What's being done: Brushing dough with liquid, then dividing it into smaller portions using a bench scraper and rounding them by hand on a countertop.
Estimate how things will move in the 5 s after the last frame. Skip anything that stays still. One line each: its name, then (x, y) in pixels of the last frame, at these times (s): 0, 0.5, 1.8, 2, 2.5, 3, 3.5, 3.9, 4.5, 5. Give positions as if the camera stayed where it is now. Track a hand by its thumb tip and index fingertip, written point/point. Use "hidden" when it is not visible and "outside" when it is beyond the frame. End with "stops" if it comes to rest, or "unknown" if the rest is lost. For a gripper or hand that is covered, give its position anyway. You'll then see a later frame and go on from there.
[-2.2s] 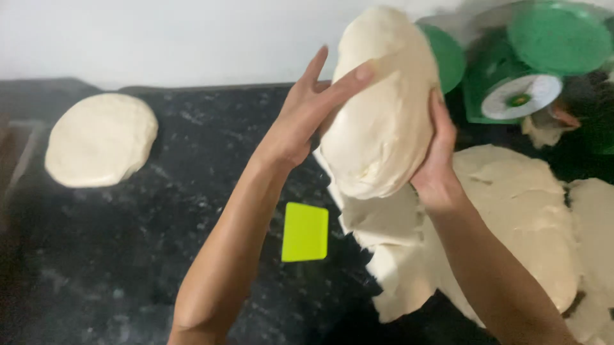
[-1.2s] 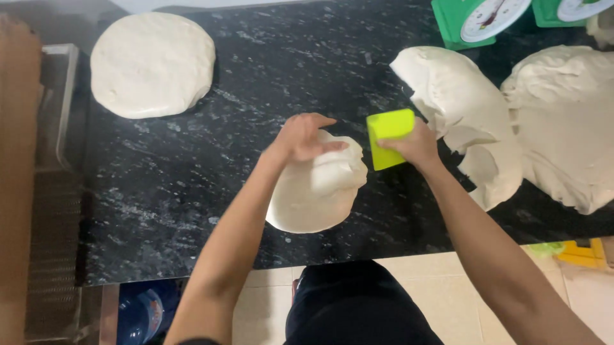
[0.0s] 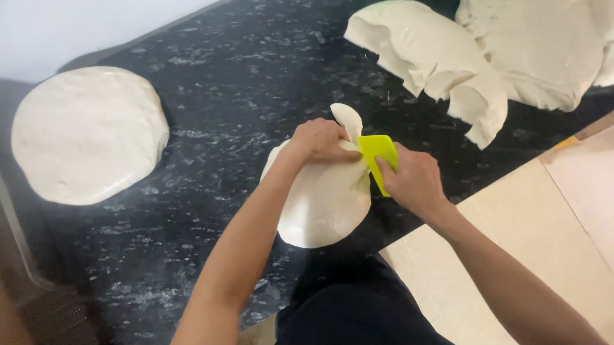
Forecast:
smooth round dough portion: (319, 195) (319, 192) (323, 199) (327, 197) (331, 200) (321, 207) (163, 296) (150, 312) (151, 293) (146, 287)
lime green bench scraper: (380, 161) (407, 90) (442, 152) stops
left hand: (366, 159)/(348, 148) (355, 144)/(336, 104) (287, 209)/(255, 203) (293, 180)/(266, 186) (276, 223)/(253, 217) (286, 210)/(256, 193) (107, 314)/(102, 299) (110, 317)/(101, 277) (98, 317)/(88, 286) (104, 314)/(80, 298)
right hand: (378, 160)/(389, 162) (411, 88)/(424, 88) (358, 165)/(358, 127) (327, 169)/(317, 134) (372, 175)/(374, 134) (336, 174)/(332, 160) (170, 272)/(180, 230) (126, 289)/(107, 258) (133, 262)/(118, 235) (74, 280)/(67, 254)

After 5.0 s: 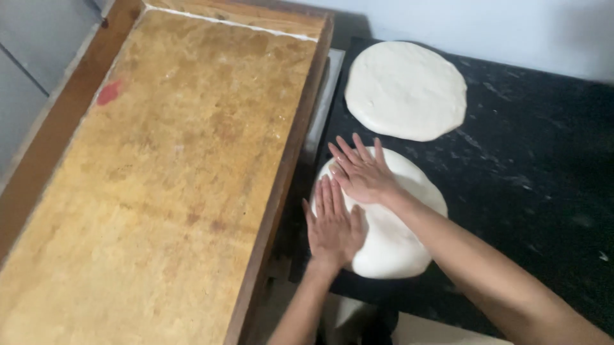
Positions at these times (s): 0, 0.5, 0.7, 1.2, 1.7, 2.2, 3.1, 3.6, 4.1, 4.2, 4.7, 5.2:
smooth round dough portion: (380, 213) (390, 205) (387, 209) (403, 216) (409, 222) (412, 239) (391, 224) (387, 217) (394, 205) (392, 202) (399, 216) (412, 227)
left hand: (357, 206)/(334, 181) (406, 171)/(382, 146) (388, 157)/(373, 140) (447, 200)/(418, 168) (466, 248)/(426, 207) (400, 246)/(374, 210) (361, 183)/(338, 166) (378, 156)/(356, 142) (390, 148)/(377, 131) (406, 170)/(393, 146) (408, 214)/(406, 186) (384, 225)/(381, 194)
right hand: (333, 167)/(331, 147) (381, 178)/(376, 150) (387, 158)/(382, 141) (409, 191)/(407, 163) (427, 212)/(430, 184) (414, 232)/(425, 203) (350, 189)/(344, 162) (364, 169)/(355, 145) (391, 153)/(383, 134) (397, 166)/(392, 140) (403, 185)/(402, 163) (386, 208)/(391, 178)

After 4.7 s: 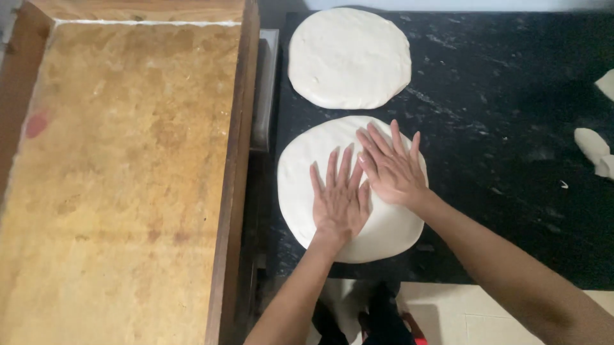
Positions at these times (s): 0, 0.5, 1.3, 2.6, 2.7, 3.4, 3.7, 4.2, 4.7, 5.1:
smooth round dough portion: (351, 190) (365, 199) (437, 195) (579, 120) stops
lime green bench scraper: hidden hidden outside outside outside outside outside (595, 63) outside outside
small dough scrap: (595, 152) (595, 152) (595, 152) outside outside hidden hidden hidden hidden hidden
ragged dough portion: (606, 84) (606, 84) (606, 84) (606, 84) (606, 84) (606, 84) (606, 84) outside outside outside
left hand: (368, 185)/(363, 157) (346, 201)/(340, 170) (425, 202)/(408, 168) outside outside outside outside outside outside outside
right hand: (361, 156)/(358, 135) (347, 183)/(348, 152) outside outside outside outside outside (606, 66)/(598, 59) outside outside

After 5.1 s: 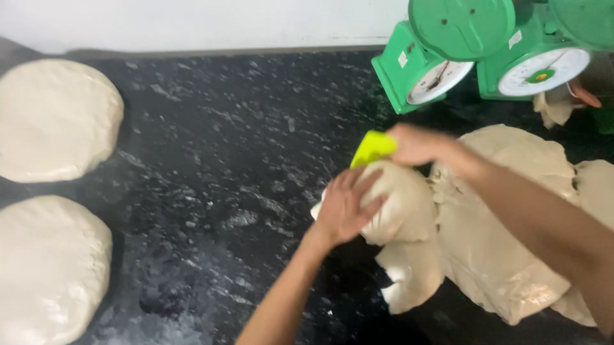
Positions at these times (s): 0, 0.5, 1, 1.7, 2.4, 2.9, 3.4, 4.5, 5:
lime green bench scraper: (374, 149) (462, 174) (407, 189) (439, 233) (448, 294) (330, 207) (435, 342) (380, 208) (380, 208)
ragged dough portion: (391, 218) (380, 247) (370, 249) (359, 252) (342, 246) (278, 217) (280, 215) (276, 225) (269, 246)
left hand: (385, 200)/(383, 170) (400, 233)/(405, 199) (397, 238)/(401, 200) (398, 250)/(408, 220) (380, 248)/(388, 202) (271, 188)/(272, 173) (289, 180)/(293, 157) (283, 187)/(285, 189) (210, 211)/(223, 199)
right hand: (384, 159)/(386, 154) (450, 172)/(471, 180) (405, 206)/(412, 202) (432, 242)/(446, 244) (447, 293)/(464, 298) (324, 217)/(335, 204) (435, 329)/(445, 337) (302, 175)/(299, 173) (291, 278)/(331, 238)

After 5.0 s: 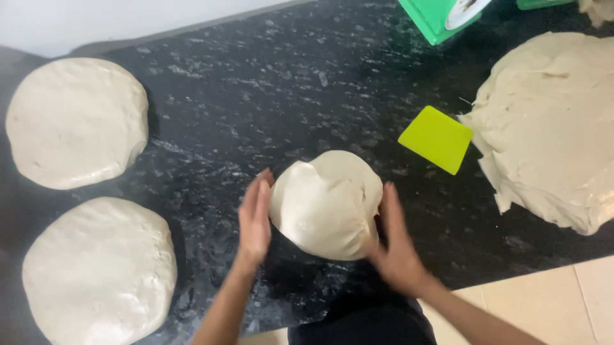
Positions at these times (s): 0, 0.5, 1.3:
ragged dough portion: (326, 205) (332, 184) (363, 207)
left hand: (265, 179)/(269, 168) (300, 145)/(305, 137) (353, 147)/(355, 158)
right hand: (362, 228)/(391, 182) (374, 137)/(354, 152) (371, 158)/(369, 170)

